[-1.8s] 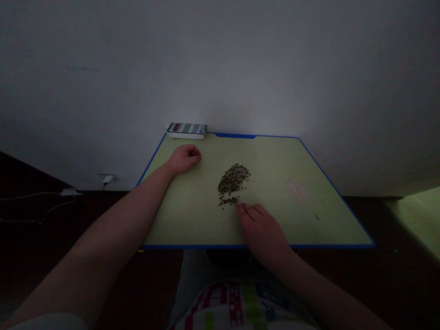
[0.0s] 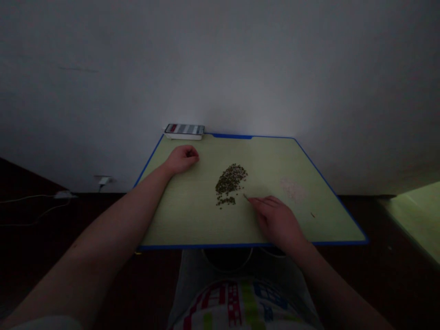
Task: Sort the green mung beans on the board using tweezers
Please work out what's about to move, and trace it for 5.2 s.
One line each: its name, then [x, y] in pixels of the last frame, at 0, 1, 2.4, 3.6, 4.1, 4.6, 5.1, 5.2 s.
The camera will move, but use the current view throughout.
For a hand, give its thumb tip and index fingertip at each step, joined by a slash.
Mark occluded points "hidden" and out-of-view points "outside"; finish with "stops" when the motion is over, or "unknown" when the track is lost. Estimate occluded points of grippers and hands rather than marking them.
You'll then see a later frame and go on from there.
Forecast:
clear plastic scraper: [249, 200] [242, 203] [230, 200] [248, 193] [271, 189] [258, 192] [252, 198] [250, 199]
right hand: [259, 210]/[246, 200] [257, 211]/[241, 203] [238, 214]/[229, 202] [251, 207]/[245, 194] [273, 198]/[270, 188] [266, 203]/[255, 192] [264, 206]/[249, 198] [262, 207]/[247, 198]

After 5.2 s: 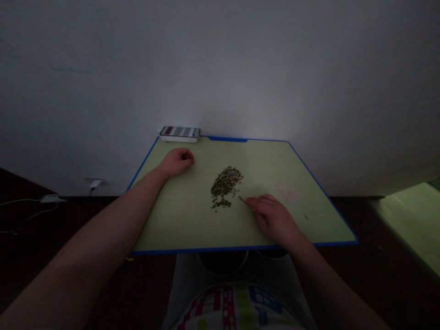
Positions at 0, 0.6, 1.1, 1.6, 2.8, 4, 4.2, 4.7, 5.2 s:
clear plastic scraper: [245, 202] [240, 196] [239, 198] [236, 195] [241, 205] [242, 206] [241, 206] [242, 201] [239, 204]
right hand: [257, 209]/[242, 201] [253, 203]/[241, 195] [249, 204]/[237, 197] [245, 194]/[238, 189] [251, 204]/[244, 199] [251, 206]/[244, 202] [251, 206]/[245, 200] [251, 202]/[245, 196] [250, 204]/[241, 199]

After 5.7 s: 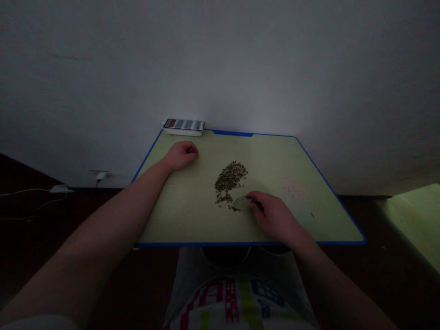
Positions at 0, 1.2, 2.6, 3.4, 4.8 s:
clear plastic scraper: [241, 203] [247, 196] [234, 198] [233, 226] [230, 232]
small cluster of green mung beans: [234, 208] [233, 210] [233, 210] [231, 235] hidden
right hand: [253, 203]/[245, 198] [252, 201]/[251, 188] [240, 200]/[231, 191] [242, 225]/[231, 212] [246, 232]/[226, 224]

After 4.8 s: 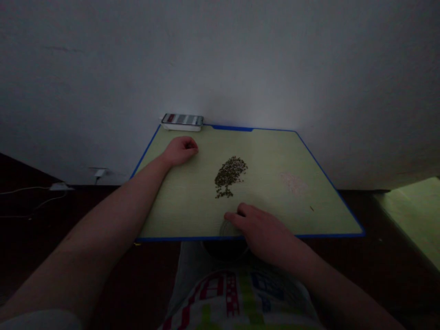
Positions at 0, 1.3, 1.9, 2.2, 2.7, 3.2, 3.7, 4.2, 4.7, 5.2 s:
clear plastic scraper: [230, 226] [252, 196] [234, 203] [236, 200] [227, 203] [233, 198] [237, 196] [238, 191] [234, 195] [235, 205]
right hand: [247, 226]/[226, 218] [261, 201]/[253, 192] [246, 216]/[233, 204] [246, 211]/[234, 201] [239, 216]/[227, 205] [242, 209]/[233, 197] [246, 209]/[235, 197] [247, 199]/[238, 192] [244, 200]/[234, 196] [248, 214]/[235, 206]

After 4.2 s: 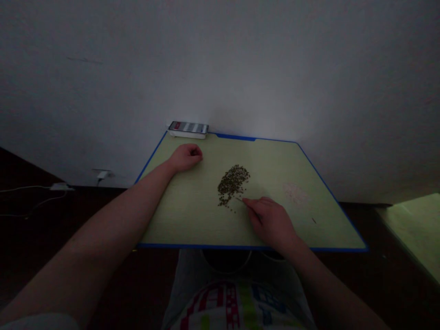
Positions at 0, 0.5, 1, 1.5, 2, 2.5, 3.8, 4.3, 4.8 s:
clear plastic scraper: [241, 200] [236, 204] [238, 214] [229, 213] [242, 210] [230, 210] [240, 210] [238, 211] [241, 207]
right hand: [250, 208]/[241, 201] [247, 209]/[237, 204] [251, 223]/[237, 214] [237, 228]/[227, 216] [250, 224]/[240, 211] [239, 225]/[229, 212] [247, 225]/[238, 212] [245, 224]/[236, 211] [248, 222]/[239, 208]

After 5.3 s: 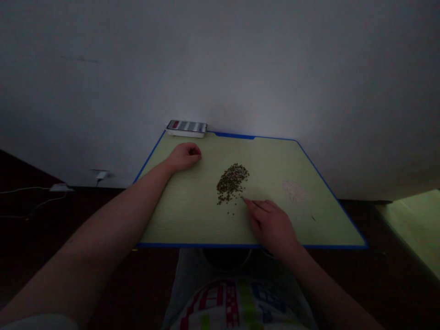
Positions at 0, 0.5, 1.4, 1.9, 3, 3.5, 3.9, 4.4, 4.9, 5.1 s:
clear plastic scraper: [242, 199] [244, 209] [242, 206] [237, 200] [259, 191] [253, 191] [249, 190] [247, 189] stops
right hand: [251, 212]/[242, 200] [252, 221]/[242, 208] [249, 218]/[241, 205] [244, 215]/[234, 201] [267, 198]/[257, 193] [259, 196]/[251, 191] [256, 195]/[246, 190] [253, 192]/[244, 189] stops

